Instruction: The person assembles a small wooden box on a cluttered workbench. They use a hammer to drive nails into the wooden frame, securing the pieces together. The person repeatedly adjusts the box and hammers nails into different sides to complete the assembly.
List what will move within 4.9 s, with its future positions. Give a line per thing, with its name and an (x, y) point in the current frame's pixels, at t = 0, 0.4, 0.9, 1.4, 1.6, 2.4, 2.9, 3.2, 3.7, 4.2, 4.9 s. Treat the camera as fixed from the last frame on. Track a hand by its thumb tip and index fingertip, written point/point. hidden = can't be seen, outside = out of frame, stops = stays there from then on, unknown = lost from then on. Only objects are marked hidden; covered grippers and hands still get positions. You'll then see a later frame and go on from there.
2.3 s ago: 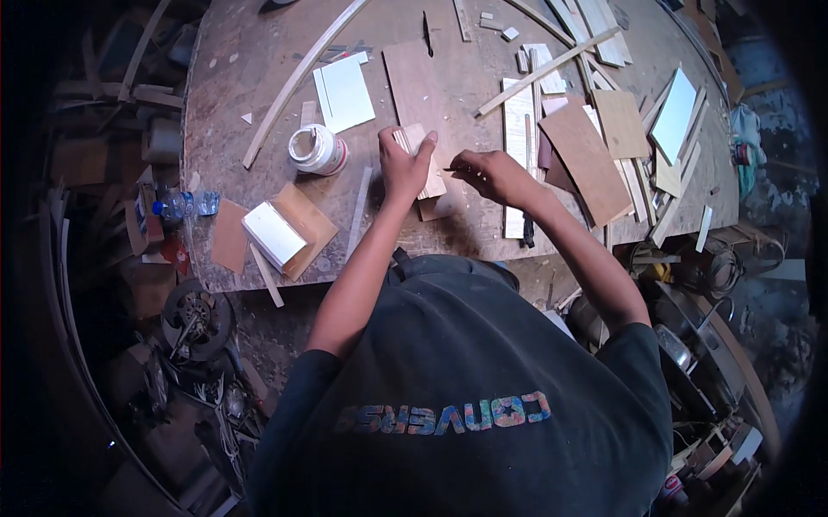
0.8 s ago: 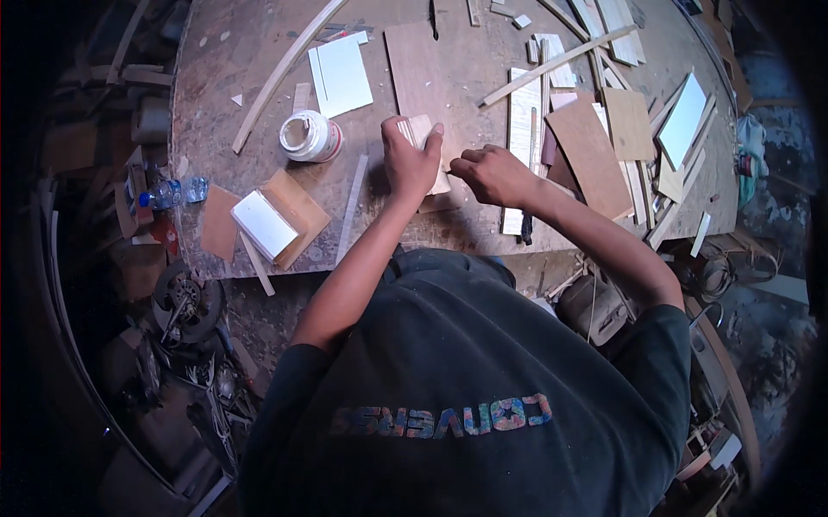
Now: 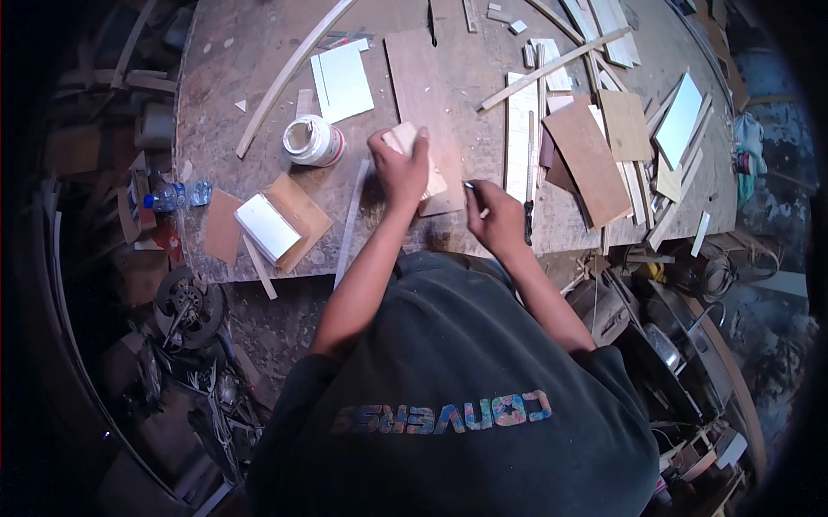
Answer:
small open wooden box: (417, 160) (405, 170) (410, 147) (425, 139) (424, 133) stops
long metal file with black handle: (529, 181) (529, 181) (543, 183) (471, 198) (456, 181) (459, 180) (460, 171) (454, 163) (464, 182) (460, 171) (453, 159)
small metal blade: (471, 187) (545, 200) (548, 203) stops
left hand: (427, 133)/(389, 132) (393, 143)/(365, 152) (390, 158)/(366, 151) (436, 174)/(428, 158) (437, 167)/(435, 163) stops
right hand: (469, 193)/(469, 185) (542, 193)/(563, 185) (540, 203)/(539, 194) (475, 207)/(475, 201) (465, 215)/(466, 189) (470, 226)/(468, 184) (474, 214)/(470, 173) (465, 187)/(473, 184) (475, 196)/(477, 201) (472, 183)/(474, 202) (463, 177)/(464, 195)

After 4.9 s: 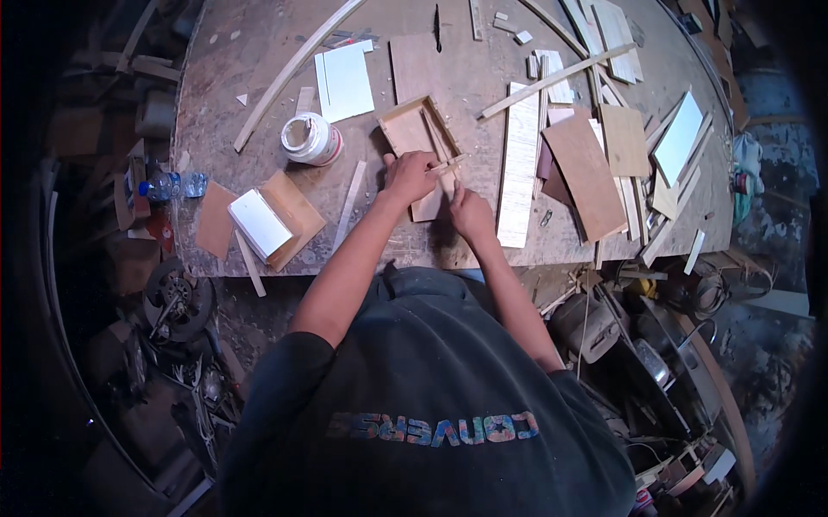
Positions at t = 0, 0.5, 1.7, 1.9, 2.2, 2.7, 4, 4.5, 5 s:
long metal file with black handle: (450, 165) (458, 193) (464, 191) (451, 168) (455, 171) (469, 196) (469, 198) (451, 163) (465, 188)
right hand: (459, 184)/(459, 202) (466, 208)/(469, 224) (474, 210)/(478, 224) (466, 191)/(468, 207) (465, 188)/(470, 203) (480, 214)/(485, 228) (476, 211)/(477, 225) (466, 185)/(470, 202) (475, 201)/(480, 216)

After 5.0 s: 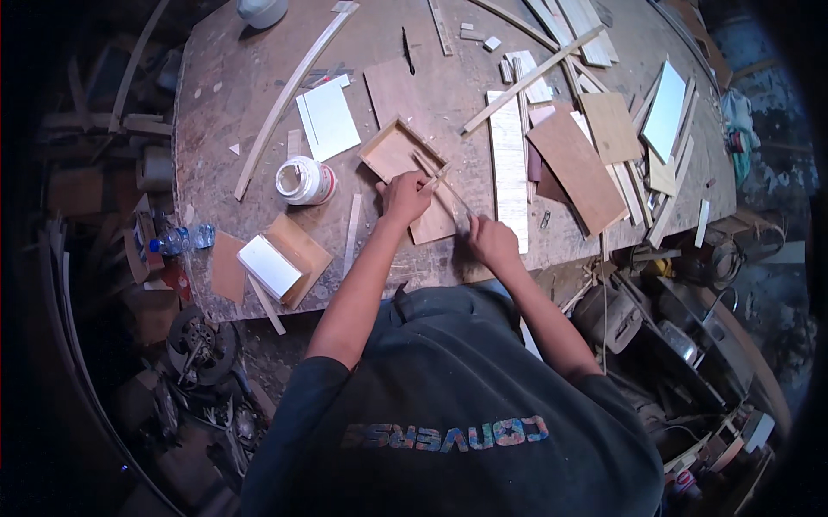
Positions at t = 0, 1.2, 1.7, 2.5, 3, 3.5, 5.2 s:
small open wooden box: (402, 156) (406, 155) (411, 157) (408, 172) (402, 161) (412, 161) (411, 166)
long metal file with black handle: (461, 204) (463, 203) (506, 266) (452, 184) (453, 184) (467, 214) (447, 215)
left hand: (432, 187)/(425, 187) (432, 185)/(427, 186) (420, 185)/(421, 181) (394, 156)/(393, 150) (403, 144)/(405, 129) (385, 186)/(380, 185) (393, 172)/(364, 152)
right hand: (472, 215)/(480, 229) (472, 218)/(481, 229) (501, 267)/(500, 261) (469, 218)/(472, 202) (465, 216)/(460, 181) (472, 237)/(471, 212) (454, 223)/(448, 202)

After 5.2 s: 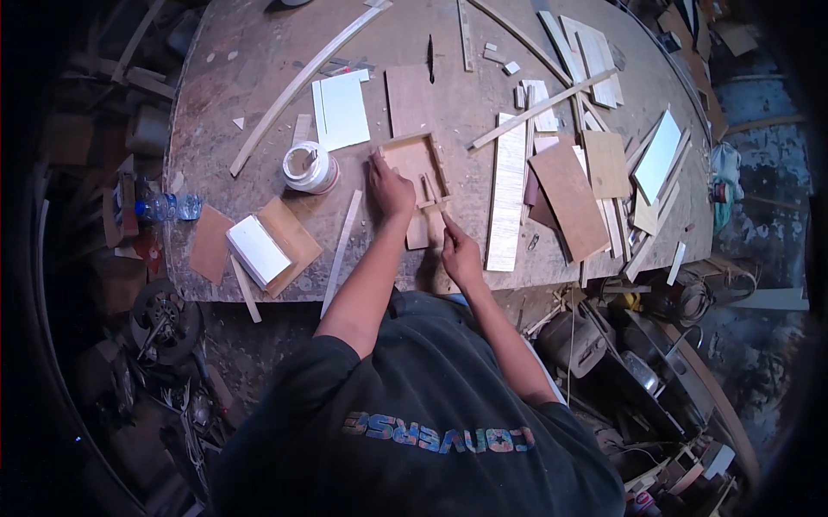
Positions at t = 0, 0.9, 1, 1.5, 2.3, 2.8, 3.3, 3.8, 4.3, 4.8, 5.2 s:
long metal file with black handle: (444, 225) (444, 211) (445, 211) (450, 220) (447, 219) (451, 226) (443, 207) (452, 227) (442, 208) (452, 231) (449, 221)
left hand: (395, 175)/(370, 150) (408, 176)/(368, 148) (412, 180)/(370, 152) (409, 179)/(368, 150) (403, 169)/(368, 150) stops
right hand: (449, 233)/(446, 212) (448, 219)/(446, 213) (448, 219)/(446, 214) (452, 227)/(452, 222) (449, 225)/(449, 220) (452, 233)/(451, 228) (447, 217)/(446, 211) (454, 238)/(453, 232) (446, 218)/(446, 212) (453, 247)/(452, 239) (450, 232)/(448, 228)

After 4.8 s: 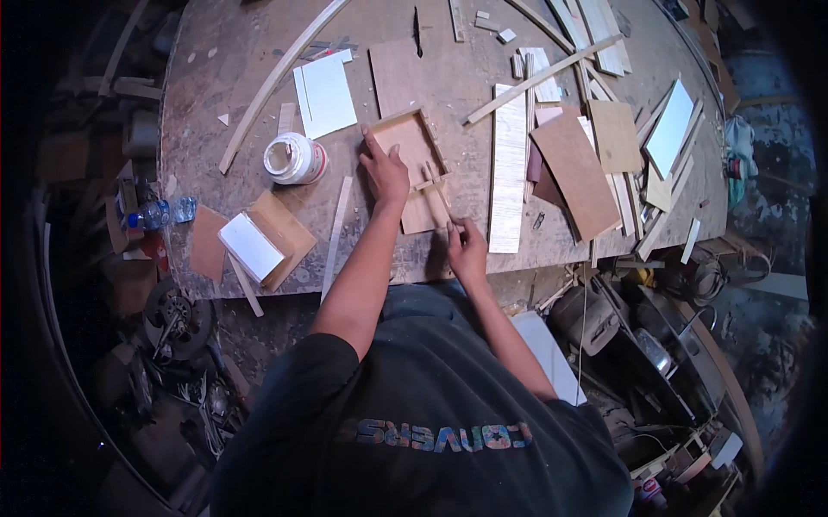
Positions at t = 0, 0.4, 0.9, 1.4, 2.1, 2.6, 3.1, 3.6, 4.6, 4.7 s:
small open wooden box: (408, 150) (408, 147) (411, 148) (410, 151) (406, 158) (404, 156) (402, 170) stops
long metal file with black handle: (448, 213) (445, 202) (439, 192) (476, 254) (512, 213) stops
small metal blade: (538, 221) (538, 221) (538, 221) (538, 221) (546, 215) (472, 189) (453, 205) (441, 197) (432, 197) (433, 195)
left hand: (394, 149)/(361, 126) (394, 148)/(361, 125) (396, 145)/(366, 119) (395, 150)/(363, 127) (383, 148)/(353, 133) (389, 146)/(358, 135) (421, 201)/(417, 181) (429, 202)/(429, 192) stops
right hand: (452, 229)/(452, 219) (448, 213)/(446, 208) (444, 204)/(442, 200) (480, 261)/(482, 254) (533, 212)/(546, 210) (469, 192)/(469, 186) (453, 204)/(456, 203) (444, 202)/(451, 196) (434, 203)/(445, 203) (432, 204)/(443, 203)

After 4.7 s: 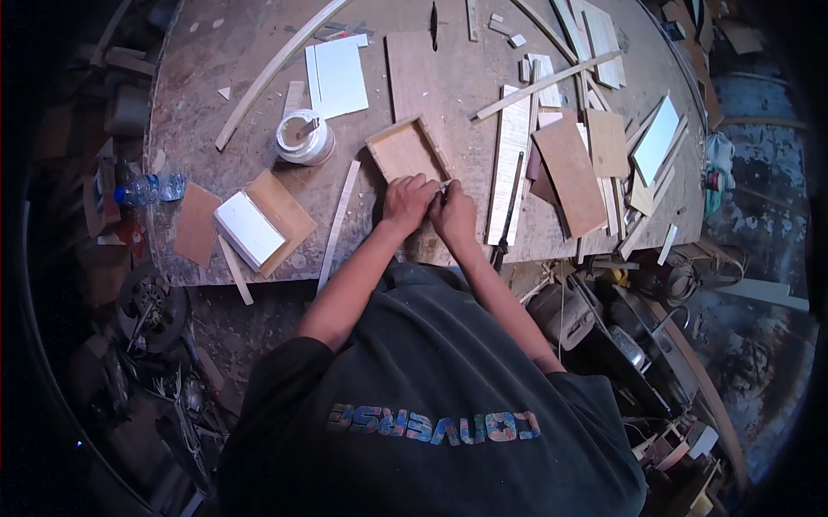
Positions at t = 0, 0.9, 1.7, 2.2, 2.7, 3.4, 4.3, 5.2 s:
small open wooden box: (410, 155) (403, 159) (424, 197) (433, 202) (438, 223) (441, 232) (438, 234) (446, 251)
small metal blade: (444, 186) (472, 204) (445, 167) (448, 167) (459, 190) (468, 202) (464, 202) hidden
left hand: (430, 196)/(432, 190) (418, 199)/(419, 182) (418, 170)/(410, 148) (427, 179)/(425, 149) (441, 204)/(434, 172) (444, 212)/(450, 185) (447, 208)/(454, 191) (452, 217)/(458, 197)
right hand: (437, 196)/(446, 195) (468, 204)/(470, 205) (443, 167)/(446, 171) (449, 164)/(456, 175) (458, 189)/(468, 194) (464, 199)/(467, 206) stops

